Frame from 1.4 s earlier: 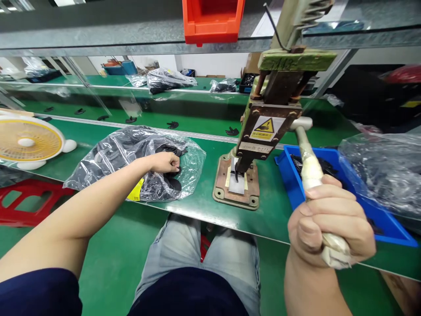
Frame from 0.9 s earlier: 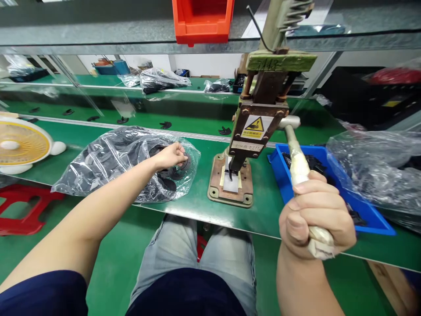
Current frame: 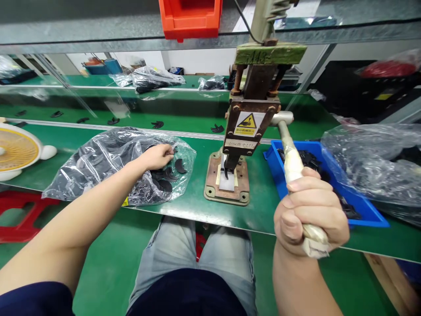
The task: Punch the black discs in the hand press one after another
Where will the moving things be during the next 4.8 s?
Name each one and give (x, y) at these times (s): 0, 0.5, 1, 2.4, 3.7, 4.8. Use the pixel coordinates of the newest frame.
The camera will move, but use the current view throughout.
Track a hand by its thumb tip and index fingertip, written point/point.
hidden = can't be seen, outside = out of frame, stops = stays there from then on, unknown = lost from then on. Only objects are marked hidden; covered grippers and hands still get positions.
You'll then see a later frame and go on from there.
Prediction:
taped press lever: (293, 162) (293, 162) (293, 163) (377, 104) (394, 87) (394, 87)
black plastic clip: (226, 172) (226, 172) (226, 172) (223, 170) (200, 197) (215, 213)
black curved disc piece: (180, 166) (183, 165) (211, 167) (218, 168) (203, 198) (213, 210)
left hand: (175, 158)/(173, 156) (187, 171)/(179, 165) (216, 165)/(208, 167) (223, 167)/(214, 170) (206, 200)/(191, 205) (216, 203)/(211, 206)

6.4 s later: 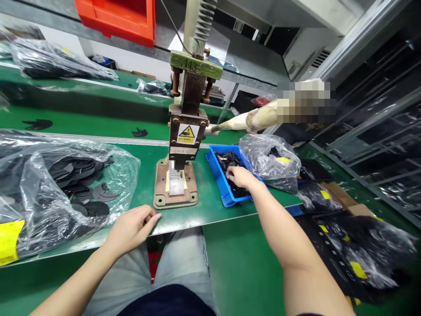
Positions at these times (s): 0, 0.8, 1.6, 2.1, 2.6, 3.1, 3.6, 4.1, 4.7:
taped press lever: (266, 115) (266, 115) (266, 115) (266, 115) (266, 115) (251, 138) (224, 164) (218, 161) (219, 161)
black plastic clip: hidden (229, 177) (176, 226) (175, 235) (167, 177) (176, 172) stops
black curved disc piece: hidden hidden hidden hidden hidden hidden hidden (97, 180) (127, 177)
left hand: (158, 217)/(153, 221) (159, 217)/(152, 222) (164, 237)/(166, 221) (173, 238)/(169, 238) (167, 178)/(162, 177) (173, 175)/(174, 177) (173, 175)/(173, 176) (98, 186)/(107, 177) (131, 183)/(121, 179)
right hand: (225, 179)/(226, 175) (225, 179)/(227, 176) (185, 224)/(184, 220) (177, 235)/(172, 230) (240, 171)/(236, 165) (263, 135)/(259, 130) (219, 195)/(223, 203) stops

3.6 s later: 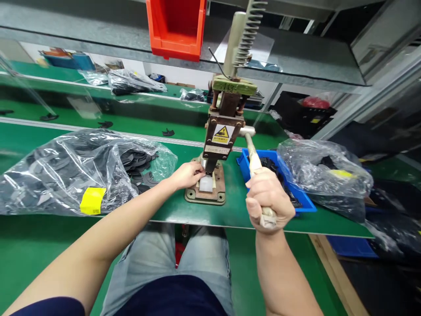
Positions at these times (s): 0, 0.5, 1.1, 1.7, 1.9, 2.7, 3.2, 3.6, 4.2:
black curved disc piece: hidden (146, 170) (167, 170) (199, 170) (200, 171) (203, 174) stops
black curved disc piece: hidden hidden hidden hidden hidden hidden hidden (153, 179) (152, 171)
left hand: (203, 174)/(202, 176) (146, 175)/(152, 170) (168, 176)/(162, 172) (202, 171)/(195, 167) (205, 171)/(197, 171) (194, 171)/(192, 170) (137, 195)/(146, 184) (154, 185)/(155, 175) (153, 173)/(152, 171)

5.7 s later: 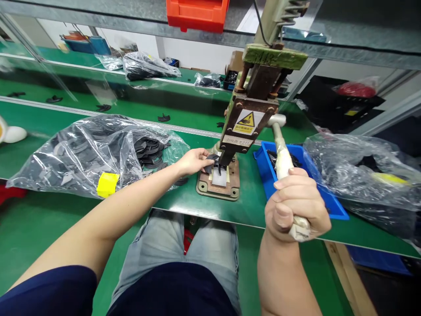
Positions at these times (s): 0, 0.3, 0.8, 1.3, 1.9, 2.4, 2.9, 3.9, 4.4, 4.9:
taped press lever: (284, 160) (283, 160) (283, 160) (362, 95) (374, 100) stops
black plastic clip: (220, 168) (220, 168) (220, 168) (218, 166) (215, 201) (210, 189) (216, 209) hidden hidden hidden
black curved disc piece: (220, 169) (220, 169) (220, 169) (217, 167) (212, 204) (207, 195) (210, 212) hidden hidden hidden
black curved disc piece: (211, 162) (211, 163) (212, 164) (209, 164) (202, 197) (205, 198) (206, 210) hidden hidden hidden
left hand: (216, 163)/(211, 159) (216, 163)/(209, 162) (218, 165)/(208, 163) (216, 163)/(205, 165) (210, 197)/(196, 197) (206, 192)/(196, 191) (216, 203)/(211, 201) (192, 201)/(186, 206) (194, 204)/(187, 206) (194, 204)/(187, 207)
right hand: (281, 203)/(282, 211) (282, 202)/(282, 210) (282, 200)/(283, 211) (348, 129)/(410, 87) (207, 200)/(208, 199) (209, 203)/(206, 200) (221, 212)/(218, 208) (267, 138)/(272, 133) (279, 185)/(284, 179) (282, 187)/(285, 179)

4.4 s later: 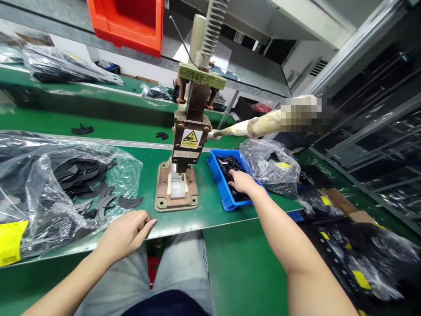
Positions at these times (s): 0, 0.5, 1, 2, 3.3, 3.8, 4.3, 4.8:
taped press lever: (260, 126) (260, 126) (260, 126) (260, 126) (263, 124) (234, 162) (220, 164) (221, 164)
black plastic clip: hidden hidden (239, 173) (178, 231) (177, 174) stops
black curved disc piece: (130, 203) (130, 203) (130, 203) (130, 203) hidden hidden (131, 200) (135, 194)
left hand: (153, 222)/(145, 227) (153, 222)/(145, 228) (152, 222)/(145, 227) (173, 235)/(174, 229) (174, 174)/(171, 173) (176, 177)/(175, 180) (128, 200)/(133, 190) (136, 201)/(126, 199)
right hand: (227, 182)/(229, 176) (229, 183)/(230, 176) (239, 173)/(238, 171) (184, 225)/(184, 227) (328, 101)/(269, 104) (230, 186)/(235, 190) (217, 197)/(221, 203) (217, 196)/(221, 203)

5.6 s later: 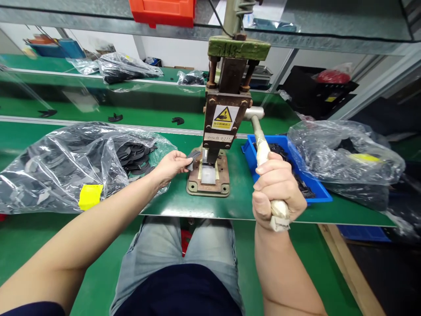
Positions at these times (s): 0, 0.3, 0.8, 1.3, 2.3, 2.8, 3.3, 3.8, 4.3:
black curved disc piece: (194, 159) (202, 160) (203, 164) (207, 166) stops
black curved disc piece: hidden hidden hidden hidden (185, 167) (197, 161) stops
left hand: (195, 160)/(187, 158) (205, 161)/(197, 162) (210, 166)/(206, 160) (189, 158)/(188, 156) (189, 161)/(186, 163) (202, 162)/(197, 161) stops

